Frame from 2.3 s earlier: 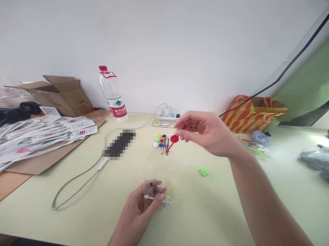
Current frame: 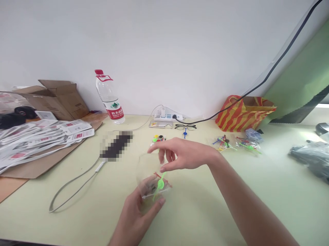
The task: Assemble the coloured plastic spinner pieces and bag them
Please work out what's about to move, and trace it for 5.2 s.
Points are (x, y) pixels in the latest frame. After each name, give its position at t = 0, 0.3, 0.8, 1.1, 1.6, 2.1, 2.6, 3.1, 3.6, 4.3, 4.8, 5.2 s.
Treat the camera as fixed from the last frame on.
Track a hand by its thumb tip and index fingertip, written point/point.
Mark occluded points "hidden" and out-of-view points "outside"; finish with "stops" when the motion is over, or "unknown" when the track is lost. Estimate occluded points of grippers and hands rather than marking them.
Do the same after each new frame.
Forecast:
clear plastic bag of spinners: (153, 179) (160, 182) (173, 176) (173, 178) (173, 178) (171, 182) (171, 180) (172, 177) (172, 175) (169, 177) (173, 182) (172, 181)
red spinner: (166, 180) (173, 186) (181, 184) (179, 187) (180, 187) (178, 191) (178, 190) (180, 186) (178, 182) (174, 183) (180, 188) (178, 190)
green spinner: (160, 184) (166, 187) (175, 179) (174, 179) (173, 179) (171, 182) (171, 180) (173, 176) (172, 174) (169, 175) (174, 179) (173, 181)
left hand: (162, 196)/(160, 177) (162, 193)/(164, 180) (170, 160)/(171, 157) (169, 155)/(169, 156) (164, 157)/(168, 153) (170, 160)/(171, 161) (169, 160)/(169, 160) (167, 159)/(168, 158) (169, 161)/(169, 155) (169, 162)/(167, 163) (173, 165)/(172, 165) (173, 166)/(173, 160)
right hand: (161, 172)/(149, 156) (166, 165)/(157, 156) (181, 160)/(181, 161) (181, 156)/(179, 157) (185, 158)/(179, 161) (177, 158)/(176, 159) (177, 159)/(178, 162) (181, 158)/(178, 157) (179, 160)/(177, 155) (182, 158)/(177, 162) (175, 165)/(175, 170) (178, 158)/(176, 160)

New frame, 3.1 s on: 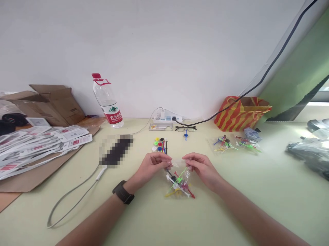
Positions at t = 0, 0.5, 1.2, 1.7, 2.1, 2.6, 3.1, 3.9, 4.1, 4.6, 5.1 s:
clear plastic bag of spinners: (178, 180) (177, 179) (175, 181) (179, 186) (178, 185) (178, 187) (179, 191) (177, 190) (178, 192) (179, 192) (177, 187)
red spinner: (187, 189) (184, 185) (180, 187) (186, 192) (185, 194) (185, 199) (186, 202) (186, 199) (186, 200) (187, 200) (185, 196)
green spinner: (179, 180) (178, 178) (176, 179) (180, 183) (180, 185) (179, 191) (181, 194) (180, 192) (180, 192) (182, 192) (180, 189)
blue spinner: (186, 135) (186, 135) (186, 135) (186, 135) (186, 135) (186, 135) (186, 135) (184, 148) (181, 157) (179, 160) (180, 178)
left hand: (172, 163)/(172, 162) (173, 165)/(173, 158) (174, 166)/(172, 166) (177, 169)/(177, 168) (178, 169)/(177, 163) (172, 157)/(171, 172) (176, 164)/(176, 163) (172, 164)/(175, 160) (173, 166)/(174, 166) (177, 169)/(176, 170) (175, 166)/(174, 166)
right hand: (185, 161)/(182, 160) (183, 162)/(181, 158) (187, 160)/(182, 165) (180, 168)/(180, 173) (183, 161)/(180, 163) (190, 153)/(185, 168) (186, 147)/(182, 141) (192, 138)/(190, 135) (185, 145)/(183, 146) (186, 150)/(182, 151) (179, 155)/(176, 154)

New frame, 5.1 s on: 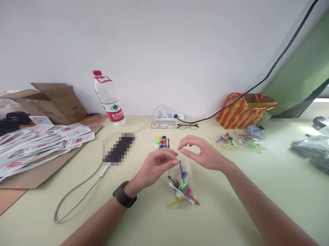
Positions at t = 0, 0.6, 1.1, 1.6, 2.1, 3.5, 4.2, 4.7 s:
clear plastic bag of spinners: (180, 184) (184, 157) (183, 181) (182, 177) (181, 175) (196, 148) (221, 140) (221, 140)
red spinner: (189, 193) (191, 190) (192, 189) (189, 186) (187, 184) hidden hidden hidden
bunch of coloured spinner arrows and discs: (161, 142) (161, 142) (161, 142) (161, 142) (161, 142) (161, 142) (164, 145) (173, 147)
black spinner arrow: (169, 143) (169, 143) (169, 143) (169, 143) (169, 143) (169, 143) (169, 143) (176, 150)
black spinner disc: (164, 137) (164, 137) (164, 137) (164, 137) (164, 137) (164, 137) (164, 137) (175, 143)
blue spinner arrow: (168, 149) (168, 149) (168, 149) (168, 149) (168, 149) (168, 149) (168, 149) (176, 155)
blue spinner disc: (161, 146) (161, 146) (161, 146) (161, 146) (161, 146) (161, 146) (161, 146) (170, 149)
left hand: (178, 163)/(177, 164) (179, 170)/(176, 143) (175, 159)/(176, 157) (176, 159)/(176, 158) (175, 159)/(174, 152) (163, 146)/(164, 144) (167, 157)/(163, 139) (177, 147)/(175, 139)
right hand: (183, 153)/(179, 151) (195, 152)/(191, 143) (189, 158)/(185, 159) (190, 158)/(187, 150) (189, 159)/(187, 154) (205, 144)/(205, 147) (201, 151)/(200, 143) (194, 154)/(190, 145)

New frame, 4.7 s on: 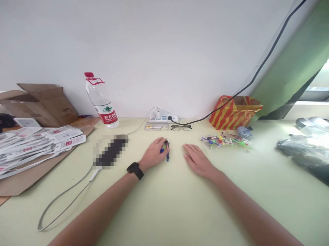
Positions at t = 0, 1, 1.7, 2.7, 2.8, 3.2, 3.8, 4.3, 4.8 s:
bunch of coloured spinner arrows and discs: (165, 148) (177, 166) (178, 165) (174, 165) stops
black spinner arrow: (168, 152) (188, 178) (187, 181) (191, 150) (191, 151) (188, 148) (180, 150) (178, 155) (176, 154)
black spinner disc: (167, 144) (187, 154) (189, 157) (188, 152) (184, 152) (176, 151) (176, 151) stops
blue spinner arrow: (168, 156) (178, 173) stops
blue spinner disc: (162, 150) (170, 162) hidden (169, 162) stops
left hand: (170, 148)/(168, 140) (179, 165)/(181, 159) (179, 171)/(186, 166) (180, 165)/(183, 158) (178, 157)/(180, 152) (179, 154)/(180, 150) (180, 160)/(179, 151) (181, 160)/(183, 155) (179, 158)/(179, 155)
right hand: (187, 155)/(182, 146) (184, 156)/(181, 154) (189, 181)/(189, 183) (186, 157)/(188, 154) (184, 156)/(185, 152) (187, 152)/(184, 152) (186, 153)/(183, 155) (183, 157)/(182, 157) (183, 155)/(183, 153)

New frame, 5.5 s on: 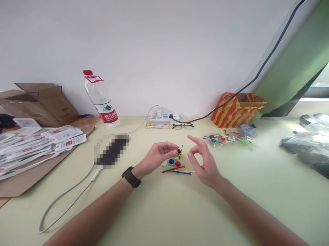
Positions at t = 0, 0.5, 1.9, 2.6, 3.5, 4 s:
black spinner arrow: (180, 152) (181, 149) (182, 154) (178, 147) (184, 154) (196, 151)
black spinner disc: (179, 151) (179, 151) (181, 155) (177, 147) (183, 154) (200, 154)
left hand: (178, 154)/(179, 150) (178, 153)/(179, 149) (181, 157)/(182, 154) (177, 150)/(177, 145) (183, 157)/(184, 152) (178, 165)/(176, 162)
right hand: (190, 154)/(190, 141) (189, 152)/(192, 147) (185, 159)/(185, 152) (195, 145)/(198, 149) (185, 156)/(187, 145) (201, 154)/(194, 146)

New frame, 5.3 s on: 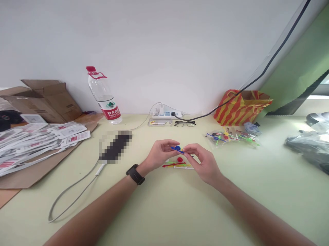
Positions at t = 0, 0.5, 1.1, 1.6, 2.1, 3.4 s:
left hand: (183, 153)/(181, 145) (185, 155)/(185, 148) (185, 156)/(188, 151) (182, 152)/(183, 151) (180, 150)/(181, 146) (182, 152)/(184, 149)
right hand: (187, 155)/(184, 151) (188, 155)/(184, 152) (188, 154)/(187, 147) (188, 150)/(189, 145) (195, 147)/(194, 135) (187, 153)/(186, 149)

